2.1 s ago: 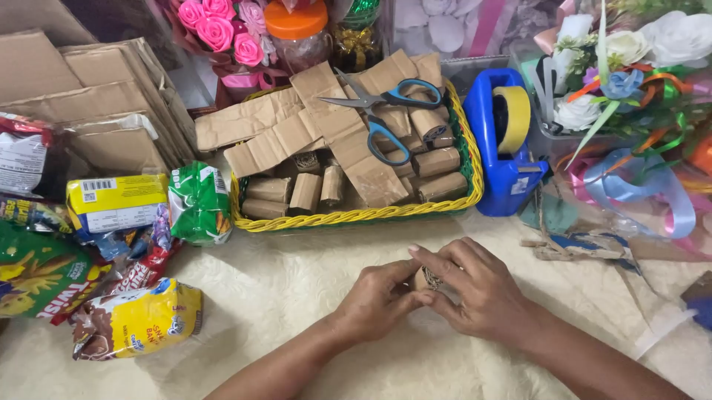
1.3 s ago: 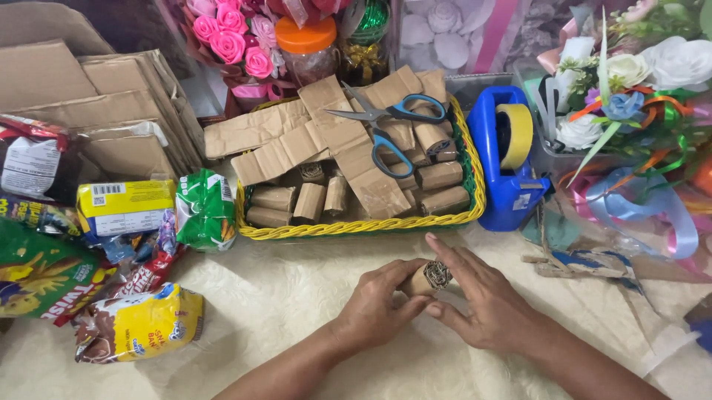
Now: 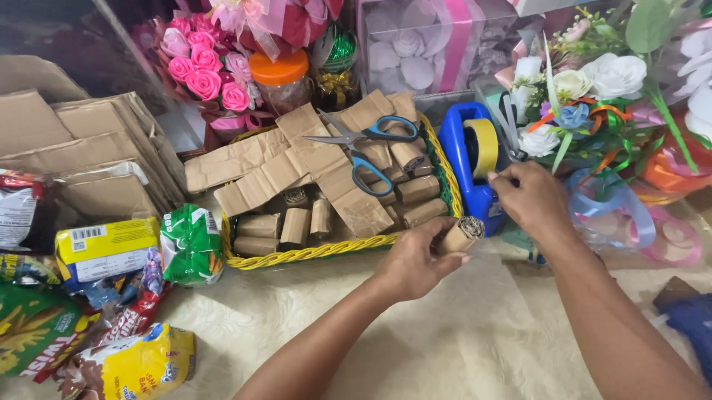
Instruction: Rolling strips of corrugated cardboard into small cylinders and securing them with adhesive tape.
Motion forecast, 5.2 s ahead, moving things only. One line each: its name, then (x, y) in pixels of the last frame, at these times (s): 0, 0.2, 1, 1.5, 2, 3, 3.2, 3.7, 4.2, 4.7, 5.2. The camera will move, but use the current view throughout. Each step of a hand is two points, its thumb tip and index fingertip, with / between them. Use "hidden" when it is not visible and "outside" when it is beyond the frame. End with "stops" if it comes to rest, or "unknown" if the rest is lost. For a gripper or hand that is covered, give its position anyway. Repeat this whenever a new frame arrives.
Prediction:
small rolled cardboard cylinder: (461, 236) (462, 240) (462, 240) (461, 240) (461, 239) (460, 241) (459, 240) (450, 230) (447, 236) (451, 227) (450, 223)
left hand: (465, 258)/(456, 223) (465, 264)/(458, 227) (467, 262)/(460, 230) (466, 261)/(459, 230) (464, 263)/(457, 228) (462, 264)/(457, 229) (463, 264)/(458, 229) (456, 249)/(447, 234) (455, 251)/(442, 248) (454, 242)/(449, 207) (461, 240)/(446, 207)
right hand: (492, 177)/(497, 180) (494, 172)/(495, 181) (503, 205)/(502, 214) (496, 206)/(506, 224) (497, 209)/(502, 217) (497, 209)/(497, 227) (495, 209)/(496, 230) (500, 226)/(510, 246) (472, 240)/(482, 242) (473, 237)/(486, 241) (485, 237)/(485, 244)

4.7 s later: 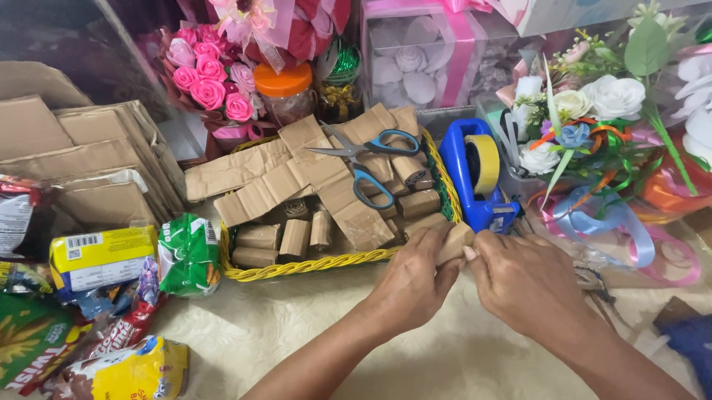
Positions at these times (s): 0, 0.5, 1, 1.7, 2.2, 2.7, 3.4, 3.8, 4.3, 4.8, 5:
small rolled cardboard cylinder: (454, 243) (452, 239) (445, 240) (446, 244) (463, 265) (472, 278) (443, 241) (442, 240) (446, 243) stops
left hand: (457, 259)/(452, 223) (464, 257)/(448, 223) (455, 252)/(439, 220) (452, 254)/(438, 225) (456, 248)/(469, 272) (462, 263)/(482, 292) (441, 240)/(456, 231) (438, 237)/(451, 226) (444, 241)/(456, 232) (447, 244)/(460, 236) (447, 242)/(457, 230)
right hand: (476, 254)/(488, 258) (487, 254)/(487, 261) (475, 256)/(484, 267) (462, 258)/(472, 247) (475, 267)/(452, 231) (486, 273)/(456, 264) (500, 187)/(515, 218) (499, 196)/(499, 201) (519, 199)/(522, 214) (505, 226)/(507, 237) (500, 225)/(501, 237)

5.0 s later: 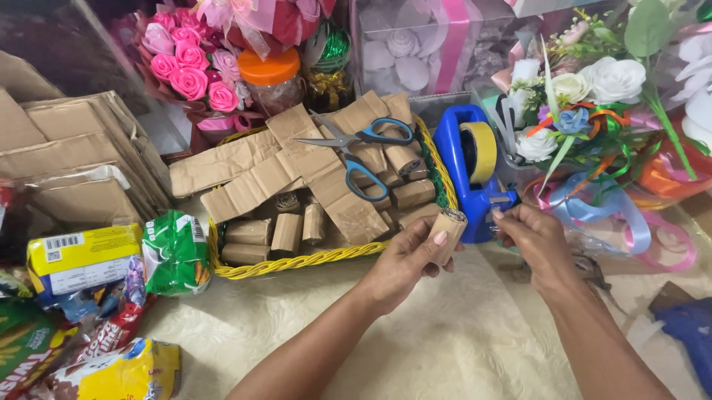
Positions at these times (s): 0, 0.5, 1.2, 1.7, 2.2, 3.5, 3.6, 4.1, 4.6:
small rolled cardboard cylinder: (445, 236) (446, 235) (443, 234) (449, 234) (457, 231) (443, 218) (444, 218) (469, 243) (405, 174)
left hand: (442, 232)/(453, 220) (442, 232)/(454, 220) (441, 231)/(451, 219) (436, 241)/(452, 239) (446, 239)/(456, 206) (443, 231)/(437, 196) (444, 227)/(440, 194) (458, 248)/(475, 233) (394, 196)/(389, 163)
right hand: (496, 213)/(497, 225) (492, 213)/(496, 228) (489, 233)/(492, 241) (468, 271)/(494, 280) (464, 259)/(484, 269) (467, 248)/(469, 249) (472, 246)/(472, 252) (480, 255)/(477, 234) (472, 241)/(473, 234)

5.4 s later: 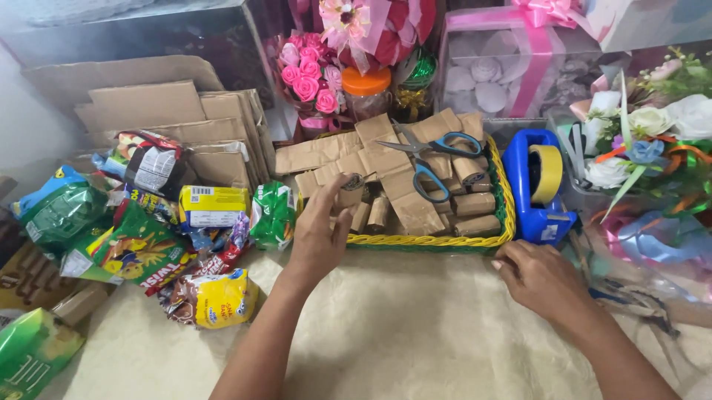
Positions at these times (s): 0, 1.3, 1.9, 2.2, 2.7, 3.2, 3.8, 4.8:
small rolled cardboard cylinder: (350, 191) (470, 204) stops
wide corrugated cardboard strip: (397, 174) (368, 172) (472, 235) (479, 233) (406, 238) (391, 220) (416, 234) (456, 258)
blue-handled scissors: (423, 153) (423, 153) (423, 153) (423, 153) (423, 153) (428, 152) (481, 195) (487, 250)
left hand: (348, 209)/(347, 178) (348, 160)/(331, 133) (433, 247)/(423, 212) (426, 244)/(437, 233) (393, 218)/(393, 213) (375, 208)/(372, 200) (398, 215)/(390, 194) (431, 223)/(429, 199)
right hand: (497, 265)/(499, 260) (492, 271)/(491, 266) (492, 244)/(473, 231) (493, 228)/(485, 235) (468, 185)/(469, 170) (436, 169)/(455, 147) (486, 225)/(488, 213) (477, 274)/(462, 243)

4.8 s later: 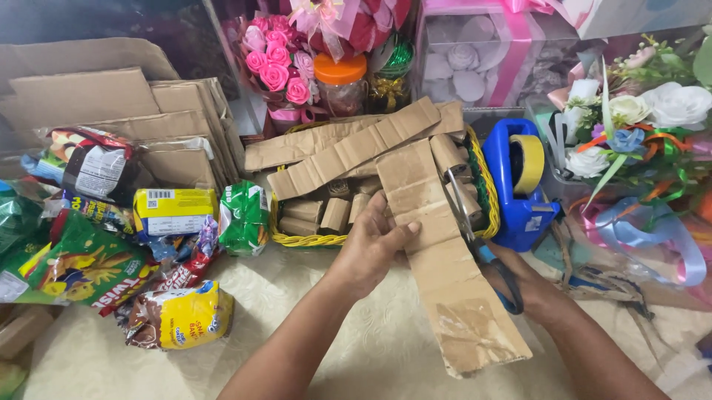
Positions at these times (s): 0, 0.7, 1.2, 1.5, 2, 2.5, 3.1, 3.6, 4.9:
wide corrugated cardboard strip: (445, 256) (461, 273) (442, 289) (447, 291) (449, 292) (456, 298) (495, 343) (377, 281) (381, 265)
blue-handled scissors: (478, 247) (480, 251) (466, 268) (469, 268) (473, 267) (472, 260) (513, 306) (470, 195) (399, 133)
left hand: (419, 221)/(415, 195) (434, 235)/(429, 214) (403, 202)/(409, 205) (415, 216)/(416, 219) (415, 217)/(419, 211) (428, 229)/(433, 230) (473, 284)/(476, 287) (383, 213)/(374, 205) (371, 195)/(376, 190)
right hand: (468, 273)/(451, 239) (453, 275)/(453, 267) (455, 285)/(450, 285) (453, 284)/(442, 258) (452, 285)/(443, 266) (460, 280)/(447, 268) (489, 324)/(500, 337) (451, 203)/(478, 195) (534, 285)/(532, 277)

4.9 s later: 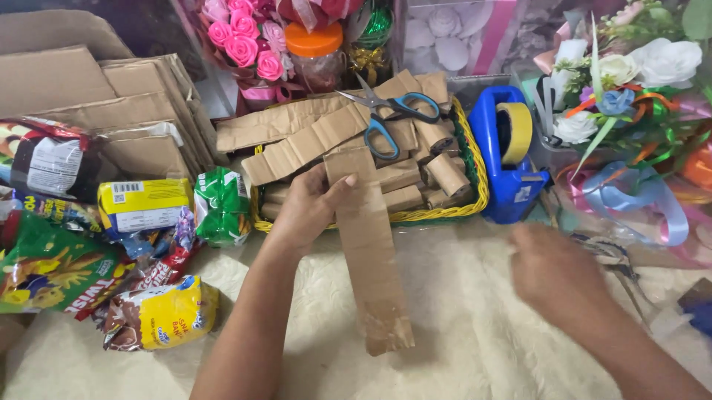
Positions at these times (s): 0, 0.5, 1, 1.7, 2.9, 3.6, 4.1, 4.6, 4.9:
wide corrugated cardboard strip: (368, 250) (378, 252) (377, 232) (389, 200) (408, 239) (406, 284) (412, 313) (405, 292) (404, 284)
left hand: (353, 178)/(358, 172) (359, 177)/(367, 171) (339, 154)/(342, 156) (335, 157)/(338, 159) (377, 204)/(373, 184) (379, 249)/(387, 223) (392, 283)/(393, 248) (379, 261)/(373, 237) (383, 258)/(378, 242)
right hand: (523, 258)/(521, 250) (657, 364)/(631, 330) unknown

